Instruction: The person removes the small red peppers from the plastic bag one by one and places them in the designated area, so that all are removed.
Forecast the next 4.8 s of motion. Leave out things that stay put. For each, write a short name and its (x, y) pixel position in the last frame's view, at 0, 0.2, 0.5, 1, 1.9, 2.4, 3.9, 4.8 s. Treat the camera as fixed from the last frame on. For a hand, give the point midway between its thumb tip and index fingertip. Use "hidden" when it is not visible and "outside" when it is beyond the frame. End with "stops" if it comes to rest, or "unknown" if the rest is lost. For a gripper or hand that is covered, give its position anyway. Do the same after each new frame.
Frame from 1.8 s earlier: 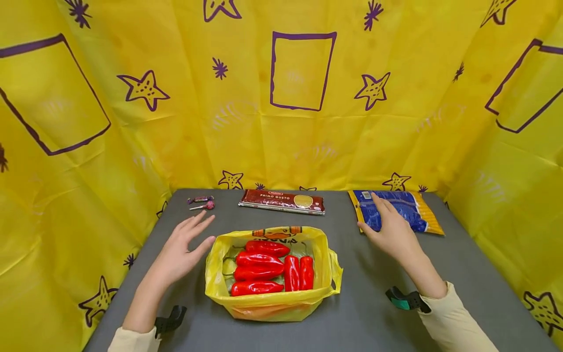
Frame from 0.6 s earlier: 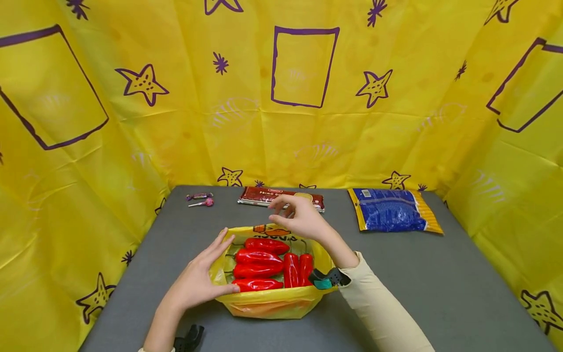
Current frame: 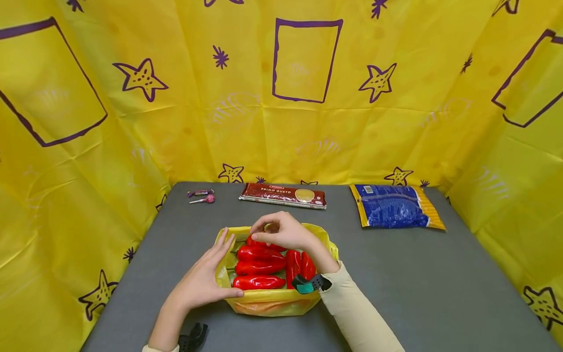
small red pepper: (264, 244) (264, 244) (264, 244) (261, 241) (262, 241) (264, 240) (275, 224) (302, 225)
right hand: (248, 238) (249, 239) (249, 238) (251, 241) (252, 243) (254, 240) (261, 227) (284, 215)

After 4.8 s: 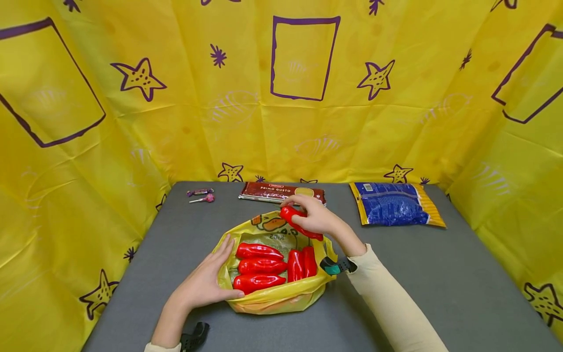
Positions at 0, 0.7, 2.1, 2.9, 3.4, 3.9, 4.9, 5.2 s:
small red pepper: (300, 223) (315, 219) (338, 243) (338, 245) (339, 244) (338, 244) (335, 240) (335, 240)
left hand: (236, 268) (229, 271) (226, 263) (225, 263) (225, 263) (225, 264) stops
right hand: (283, 213) (307, 205) (332, 232) (333, 231) (333, 232) (336, 229) (284, 200) (268, 201)

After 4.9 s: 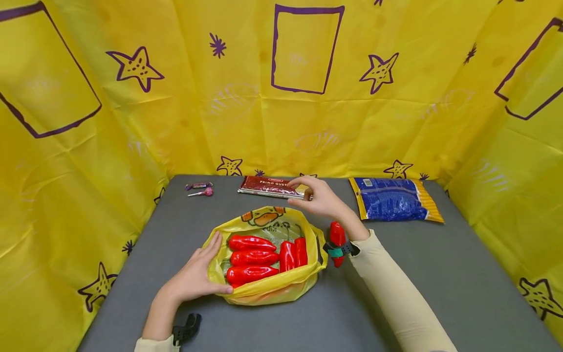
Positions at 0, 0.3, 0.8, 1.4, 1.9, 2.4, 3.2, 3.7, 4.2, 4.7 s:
small red pepper: (252, 243) (252, 243) (252, 243) (252, 243) (252, 243) (251, 246) (253, 243) (263, 237) (280, 235) (290, 235)
right hand: (284, 195) (268, 196) (246, 215) (238, 237) (235, 241) (231, 246) (232, 242) (243, 237) (260, 232) (269, 230)

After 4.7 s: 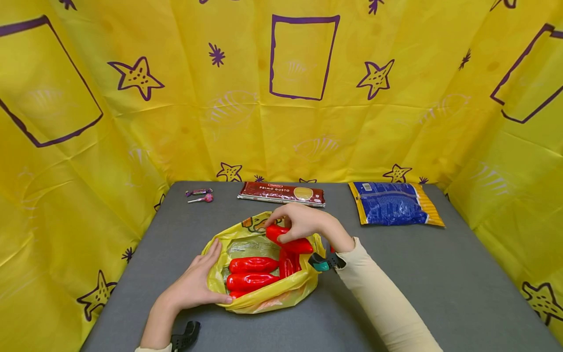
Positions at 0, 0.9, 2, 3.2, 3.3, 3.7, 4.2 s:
small red pepper: (289, 240) (326, 238) (368, 248) (368, 247) (368, 247) (365, 247) (364, 246)
right hand: (269, 235) (313, 221) (364, 233) (365, 233) (366, 232) (367, 232) (369, 227)

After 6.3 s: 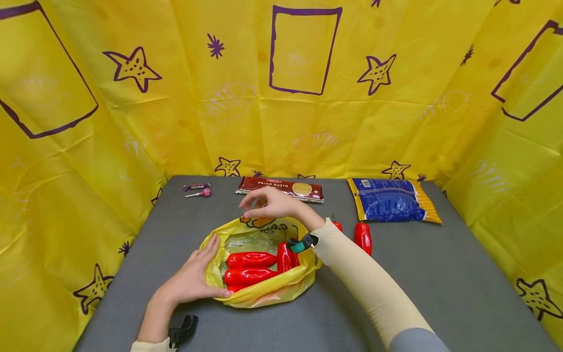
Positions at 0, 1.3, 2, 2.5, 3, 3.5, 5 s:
small red pepper: (252, 260) (251, 259) (250, 257) (255, 255) (263, 248) (275, 240) (343, 238)
right hand: (239, 214) (230, 262) (229, 259) (232, 256) (240, 248) (254, 237) (326, 225)

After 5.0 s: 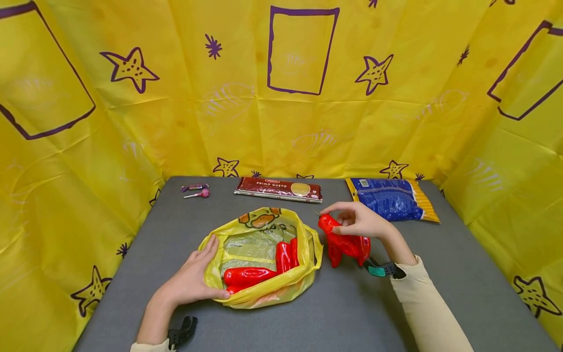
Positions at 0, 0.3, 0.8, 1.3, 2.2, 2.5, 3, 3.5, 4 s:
small red pepper: (342, 238) (361, 239) (384, 245) (390, 246) stops
right hand: (325, 224) (350, 224) (379, 228) (388, 230) (387, 231) (387, 230) (387, 223) (347, 207) (305, 201)

